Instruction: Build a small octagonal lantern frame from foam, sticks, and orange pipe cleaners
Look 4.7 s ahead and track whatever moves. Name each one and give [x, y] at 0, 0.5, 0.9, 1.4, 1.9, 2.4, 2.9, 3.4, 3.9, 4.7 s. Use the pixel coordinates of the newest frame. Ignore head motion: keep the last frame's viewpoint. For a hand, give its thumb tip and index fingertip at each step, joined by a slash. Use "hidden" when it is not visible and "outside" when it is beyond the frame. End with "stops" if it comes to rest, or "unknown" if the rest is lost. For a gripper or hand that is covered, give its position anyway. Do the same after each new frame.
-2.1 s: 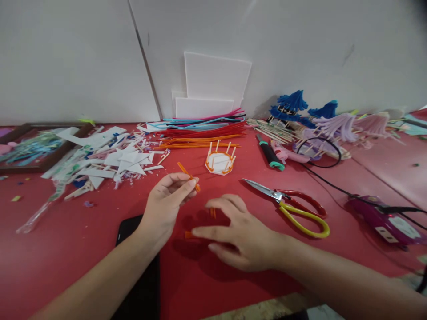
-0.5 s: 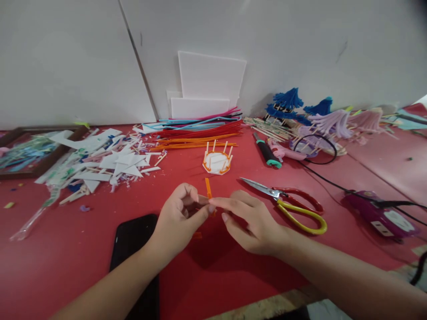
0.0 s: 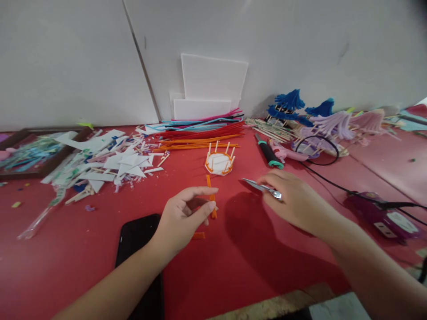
scissors with yellow and red handles: [275, 193] [286, 194] [294, 229] [264, 201] [266, 199] [266, 199] [266, 199] [266, 199] [266, 199] [292, 223]
small bunch of orange pipe cleaner pieces: [211, 196] [218, 201] [222, 206] [212, 199] [212, 197] [213, 194] [215, 196] [212, 195] [217, 199] [224, 210]
left hand: [216, 203]/[215, 193] [221, 211]/[222, 194] [228, 219]/[230, 201] [217, 204]/[215, 189] [219, 204]/[215, 188] [218, 205]/[216, 189] [221, 204]/[196, 174] [218, 203]/[196, 183] [221, 205]/[217, 199] [228, 219]/[230, 204]
right hand: [268, 192]/[259, 190] [295, 201]/[294, 199] [286, 245]/[303, 233] [263, 211]/[254, 202] [221, 216]/[217, 217] [215, 215]/[214, 224] [222, 214]/[228, 225] [222, 215]/[224, 227] [244, 205]/[244, 202] [290, 241]/[301, 224]

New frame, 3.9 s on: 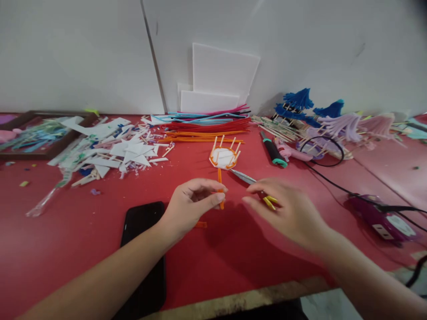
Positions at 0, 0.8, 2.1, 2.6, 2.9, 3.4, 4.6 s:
scissors with yellow and red handles: [267, 197] [292, 216] [285, 222] [282, 222] [281, 221] [289, 195] [277, 187]
small bunch of orange pipe cleaner pieces: [221, 188] [226, 200] [230, 213] [230, 213] [230, 213] [217, 189] [219, 185]
left hand: [224, 195]/[221, 189] [230, 208]/[233, 195] [236, 225]/[238, 209] [236, 223]/[236, 206] [236, 224]/[236, 206] [224, 197]/[217, 177] [222, 195]/[224, 193]
right hand: [247, 197]/[247, 194] [288, 234]/[300, 219] [284, 244]/[294, 226] [278, 243]/[288, 231] [276, 239]/[288, 233] [281, 200]/[296, 199] [233, 180]/[233, 182]

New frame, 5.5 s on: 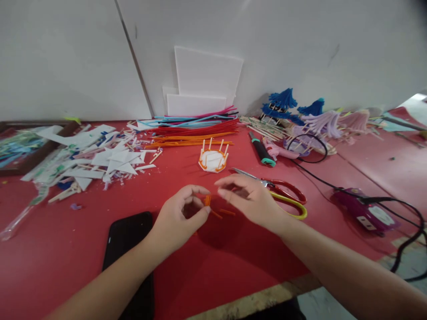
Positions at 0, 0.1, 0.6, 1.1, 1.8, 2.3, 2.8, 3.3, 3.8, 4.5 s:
pink hot glue gun: [280, 150] [280, 150] [275, 148] [306, 139] [285, 143] [277, 147] [276, 147] [277, 148] [281, 153] [273, 167]
small white foam scrap: hidden hidden hidden hidden hidden hidden hidden [159, 137] [225, 150] [224, 148]
left hand: [211, 208]/[207, 197] [203, 209]/[204, 195] [211, 179]/[193, 147] unknown
right hand: [221, 189]/[215, 186] [252, 159]/[247, 155] [284, 155]/[276, 146] [290, 136]/[286, 135] [271, 162]/[271, 152] [266, 166]/[264, 156] [265, 167]/[260, 156] [263, 168]/[262, 159] [264, 170]/[265, 169] [265, 172]/[261, 166]

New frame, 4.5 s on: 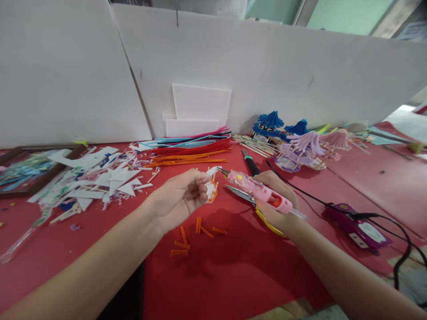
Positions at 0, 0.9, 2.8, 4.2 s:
octagonal foam and stick lantern frame: [209, 190] [209, 190] [209, 190] [195, 186]
small white foam scrap: [211, 172] [211, 175] [120, 178] hidden
left hand: [208, 175]/[203, 179] [209, 179]/[194, 189] [118, 181]/[123, 182] [200, 203]/[186, 180]

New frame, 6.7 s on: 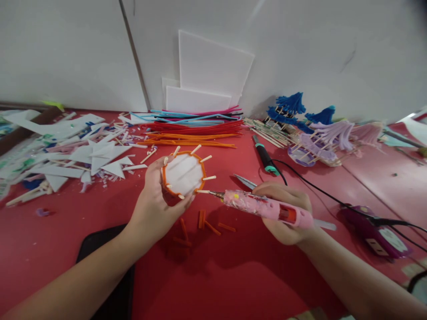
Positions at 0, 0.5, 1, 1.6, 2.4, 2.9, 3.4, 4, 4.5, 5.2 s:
pink hot glue gun: [264, 207] [273, 197] [271, 197] [271, 196] [269, 197] [269, 200] [261, 182] [254, 168] stops
octagonal foam and stick lantern frame: hidden [185, 174] [185, 174] [185, 175] [185, 175] [186, 175] [179, 171] [179, 169] [190, 167] [198, 172]
short orange pipe cleaner piece: [227, 227] [227, 227] [227, 227] [227, 227] [227, 227] [227, 227] [227, 227] [224, 226] [261, 177] [245, 182]
right hand: [266, 214]/[257, 205] [271, 203]/[260, 193] [269, 204]/[261, 197] [269, 204]/[264, 202] [270, 205]/[265, 202] [268, 204]/[261, 196] unknown

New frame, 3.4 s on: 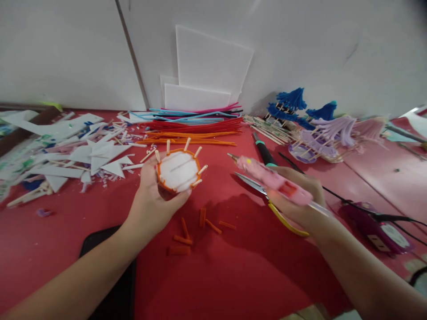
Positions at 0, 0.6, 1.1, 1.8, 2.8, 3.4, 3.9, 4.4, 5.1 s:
pink hot glue gun: [261, 179] [254, 165] stops
octagonal foam and stick lantern frame: [179, 170] [179, 168] [189, 165] [197, 170] stops
short orange pipe cleaner piece: [228, 225] [224, 224] [264, 175] [248, 180] [240, 182] [239, 183] [240, 183] [238, 181] [238, 180]
left hand: [192, 188]/[170, 156] [190, 183]/[167, 163] [197, 190]/[178, 169] [197, 195]/[191, 175] [196, 196]/[192, 175] [195, 194]/[192, 173] stops

